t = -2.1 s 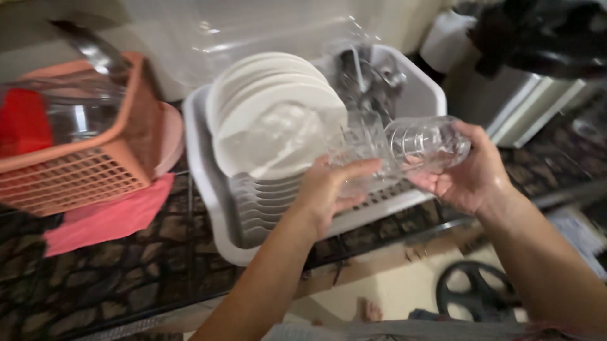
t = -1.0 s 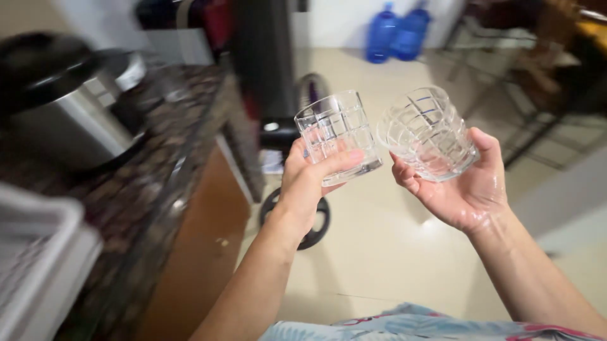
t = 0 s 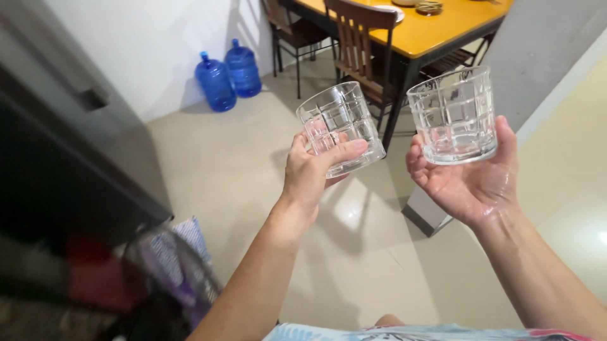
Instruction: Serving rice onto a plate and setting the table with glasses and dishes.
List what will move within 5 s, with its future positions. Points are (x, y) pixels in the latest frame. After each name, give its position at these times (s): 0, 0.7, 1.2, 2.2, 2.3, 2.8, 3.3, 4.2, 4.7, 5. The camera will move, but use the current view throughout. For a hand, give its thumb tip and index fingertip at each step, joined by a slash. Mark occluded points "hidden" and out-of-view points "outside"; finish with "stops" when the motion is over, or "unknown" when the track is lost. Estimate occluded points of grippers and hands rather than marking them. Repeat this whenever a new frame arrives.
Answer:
clear checkered drinking glass: (340, 130) (388, 12) outside outside outside outside (439, 1) (436, 12) stops
clear checkered drinking glass: (452, 117) outside outside outside outside outside outside (467, 1) outside outside
left hand: (359, 148)/(328, 123) (403, 11)/(379, 10) outside outside outside outside (449, 5)/outside (444, 19)/(425, 9) (429, 1)/outside outside
right hand: (502, 119)/(433, 116) outside/(430, 8) outside outside outside outside outside (462, 10)/(473, 1) outside outside

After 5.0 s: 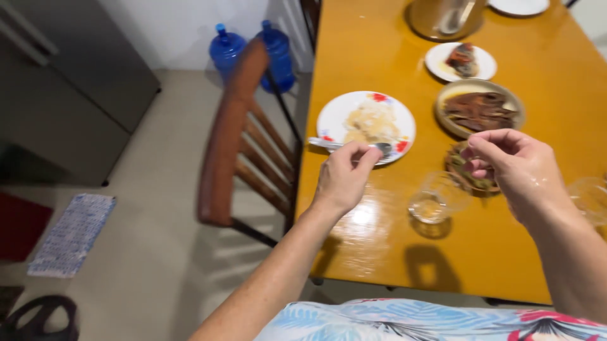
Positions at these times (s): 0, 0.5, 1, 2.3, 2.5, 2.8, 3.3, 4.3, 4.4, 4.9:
left hand: (374, 151)/(372, 154) (194, 129)/(212, 147) (7, 167)/(58, 187) outside unknown
right hand: (474, 141)/(472, 144) (274, 132)/(280, 141) (97, 134)/(111, 148) outside outside unknown

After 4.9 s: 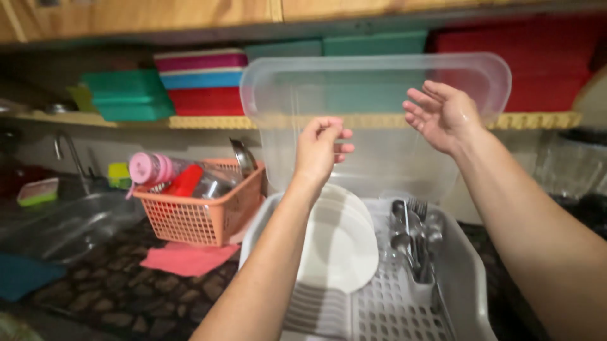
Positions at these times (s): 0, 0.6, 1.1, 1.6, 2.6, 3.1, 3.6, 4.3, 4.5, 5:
translucent dish rack lid: (375, 123) (378, 125) (392, 158) (384, 222) (375, 237) (377, 211) (373, 200) (369, 198) (365, 206) (365, 206)
white dish rack with plates: (365, 275) (365, 275) (365, 275) (365, 275) (363, 279) (367, 240) (364, 226) (362, 223) (353, 235) (353, 235)
left hand: (336, 124)/(339, 123) (304, 122)/(299, 118) (276, 191)/(284, 189) (277, 279)/(286, 280) (292, 320)/(299, 323) (311, 270)/(315, 272) (316, 251)/(320, 255) (312, 248)/(316, 254) (321, 271)/(326, 279) outside
right hand: (429, 84)/(420, 85) (434, 74)/(410, 81) (449, 191)/(440, 192) (448, 309)/(445, 311) outside/(418, 339) (414, 285)/(415, 281) (406, 259)/(408, 261) (403, 263)/(401, 270) (405, 290)/(400, 292) outside

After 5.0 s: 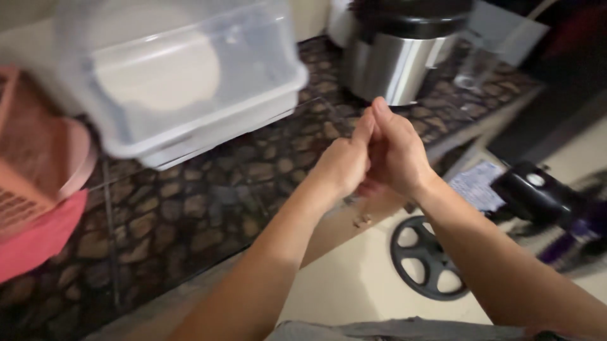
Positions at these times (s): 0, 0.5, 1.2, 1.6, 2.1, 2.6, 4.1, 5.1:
left hand: (367, 114)/(370, 164) outside outside outside outside outside unknown
right hand: (383, 103)/(367, 148) outside outside unknown

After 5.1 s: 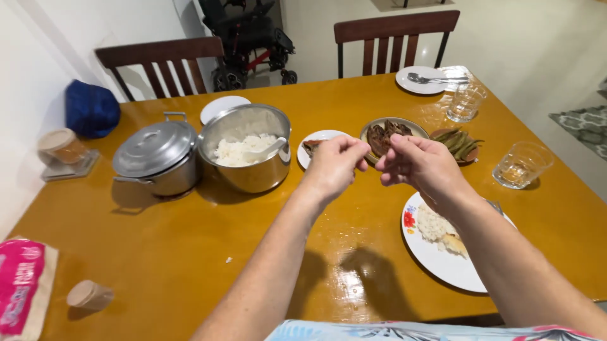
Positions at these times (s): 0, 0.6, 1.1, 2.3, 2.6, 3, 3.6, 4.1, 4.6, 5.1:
small white plate of fish with tomato: (318, 149) (318, 149) (318, 149) (327, 156) (331, 168) (324, 205) (302, 252) (297, 250) stops
beige dish of dried fish: (392, 135) (392, 135) (392, 135) (392, 135) (392, 135) (392, 135) (392, 135) (392, 135) (396, 144) (345, 154)
left hand: (365, 147)/(365, 154) (339, 133)/(341, 141) (314, 134)/(318, 143) (300, 176)/(298, 181) (294, 184)/(292, 189) (282, 190)/(287, 207) (257, 212)/(263, 231) (293, 189)/(290, 200) (303, 178)/(297, 185) (304, 176)/(298, 182)
right hand: (399, 137)/(393, 155) (371, 127)/(365, 145) (345, 124)/(342, 141) (344, 172)/(345, 177) (350, 185)/(351, 188) (354, 224)/(358, 222) (334, 268)/(341, 264) (388, 184)/(385, 186) (407, 164)/(405, 167) (360, 169)/(365, 173)

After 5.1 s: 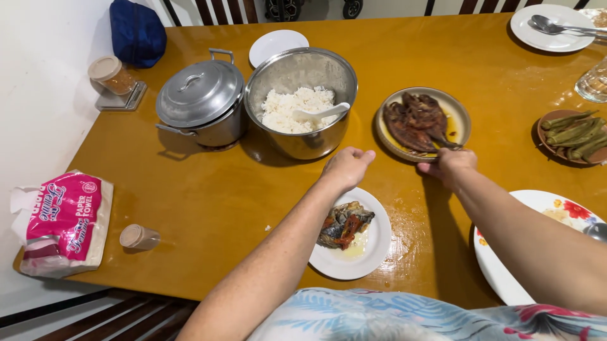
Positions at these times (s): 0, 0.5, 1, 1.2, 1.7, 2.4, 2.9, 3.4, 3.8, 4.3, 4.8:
beige dish of dried fish: (423, 124) (411, 124) stops
small brown dish of okra: (573, 136) (573, 136) (576, 136) (575, 136) (525, 130) (487, 133) stops
left hand: (372, 153)/(362, 157) (398, 169)/(384, 166) (443, 166)/(427, 161) (451, 166)/(434, 160) (436, 169)/(420, 163) (322, 169)/(317, 171) (274, 119)/(253, 119) (287, 124)/(268, 114) (292, 153)/(281, 148) (264, 173)/(272, 181) (252, 149)/(260, 163)
right hand: (440, 148)/(444, 152) (519, 157)/(512, 159) (599, 169)/(586, 164) (595, 163)/(583, 157) (554, 151)/(550, 156) (518, 144)/(532, 141) (406, 172)/(402, 165) (402, 167)/(398, 163) (391, 169)/(389, 166) (361, 168)/(360, 171) (365, 142)/(362, 147)

